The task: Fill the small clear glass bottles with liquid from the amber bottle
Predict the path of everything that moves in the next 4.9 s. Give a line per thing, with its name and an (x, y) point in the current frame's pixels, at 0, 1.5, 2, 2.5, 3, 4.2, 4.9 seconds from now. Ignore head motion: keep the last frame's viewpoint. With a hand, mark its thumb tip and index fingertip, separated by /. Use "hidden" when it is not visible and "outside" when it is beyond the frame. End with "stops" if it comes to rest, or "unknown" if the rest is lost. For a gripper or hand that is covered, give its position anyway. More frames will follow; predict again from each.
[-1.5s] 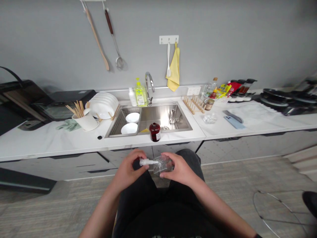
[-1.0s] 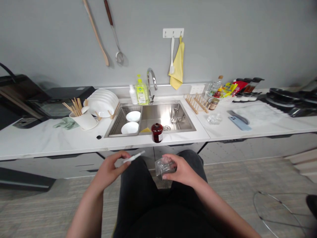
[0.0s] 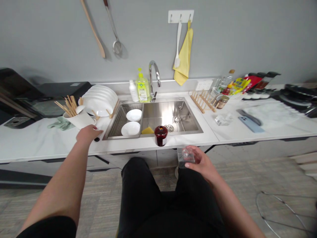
small clear glass bottle: (186, 156) (181, 124) (167, 111) (165, 114) stops
amber bottle with white label: (161, 136) (151, 116) (151, 105) (152, 108) stops
left hand: (104, 132)/(96, 132) (157, 122)/(151, 111) (157, 110)/(152, 102) (155, 114)/(151, 104) (155, 114)/(153, 105) (154, 114)/(154, 105) (152, 114)/(154, 105)
right hand: (185, 164)/(187, 149) (180, 130)/(181, 117) (165, 114)/(165, 109) (163, 118)/(164, 112) stops

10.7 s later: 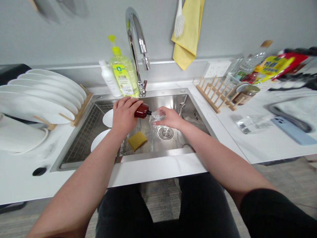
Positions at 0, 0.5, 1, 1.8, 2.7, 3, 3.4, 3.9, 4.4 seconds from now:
amber bottle with white label: (139, 110) (138, 110) (138, 110) (138, 109) (137, 107) (137, 106) stops

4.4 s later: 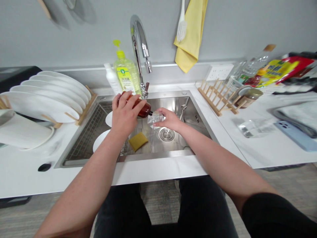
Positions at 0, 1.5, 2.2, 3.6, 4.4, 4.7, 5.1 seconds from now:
small clear glass bottle: (156, 119) (155, 119) (155, 116) (155, 117) (158, 119) (166, 134) (169, 170)
amber bottle with white label: (137, 106) (139, 103) (144, 95) (140, 96) (116, 144) stops
left hand: (139, 111)/(146, 102) (141, 110)/(150, 101) (150, 107)/(157, 96) (141, 105)/(152, 94) (119, 148)/(113, 138) (121, 147)/(115, 137) (123, 148)/(117, 139)
right hand: (152, 125)/(155, 115) (152, 125)/(155, 114) (152, 122)/(155, 110) (152, 123)/(154, 110) (157, 126)/(159, 112) (163, 142)/(167, 124) (171, 188)/(171, 157)

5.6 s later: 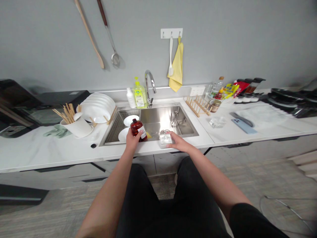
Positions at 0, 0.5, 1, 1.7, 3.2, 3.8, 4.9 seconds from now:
amber bottle with white label: (139, 131) (144, 146) (164, 163) (183, 157) (174, 170) (171, 175) (173, 175)
black bottle cap: (94, 145) (94, 145) (94, 145) (94, 145) (167, 166) (162, 174) (163, 176)
left hand: (142, 131)/(138, 128) (152, 150)/(141, 140) (156, 171)/(152, 154) (98, 149)/(86, 146) (167, 170)/(165, 164) (165, 174)/(166, 169) (169, 177)/(165, 155)
right hand: (165, 147)/(165, 136) (167, 155)/(169, 141) (161, 170)/(167, 147) (180, 162)/(185, 142) (168, 181)/(170, 157) (164, 182)/(167, 162) (166, 185)/(169, 160)

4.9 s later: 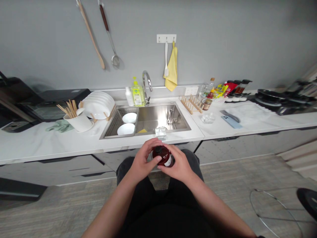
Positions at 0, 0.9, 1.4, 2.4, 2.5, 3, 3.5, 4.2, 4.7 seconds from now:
amber bottle with white label: (164, 156) (165, 159) (202, 133) (219, 122) stops
white pump top with tube: hidden hidden hidden hidden hidden (94, 129) (121, 125) (145, 128) (161, 130)
black bottle cap: (156, 153) (157, 153) (210, 126) (224, 115) stops
left hand: (161, 155)/(157, 140) (160, 157)/(156, 144) (125, 138)/(123, 135) (101, 134)/(98, 134) (95, 134)/(90, 134) (99, 132)/(92, 131) (120, 125)/(119, 124) (161, 127)/(158, 127) (159, 131)/(164, 131)
right hand: (159, 166)/(161, 144) (160, 174)/(160, 146) (199, 135)/(211, 126) (187, 133)/(190, 126) (175, 137)/(175, 128) (159, 140)/(161, 124) (159, 140)/(160, 128) stops

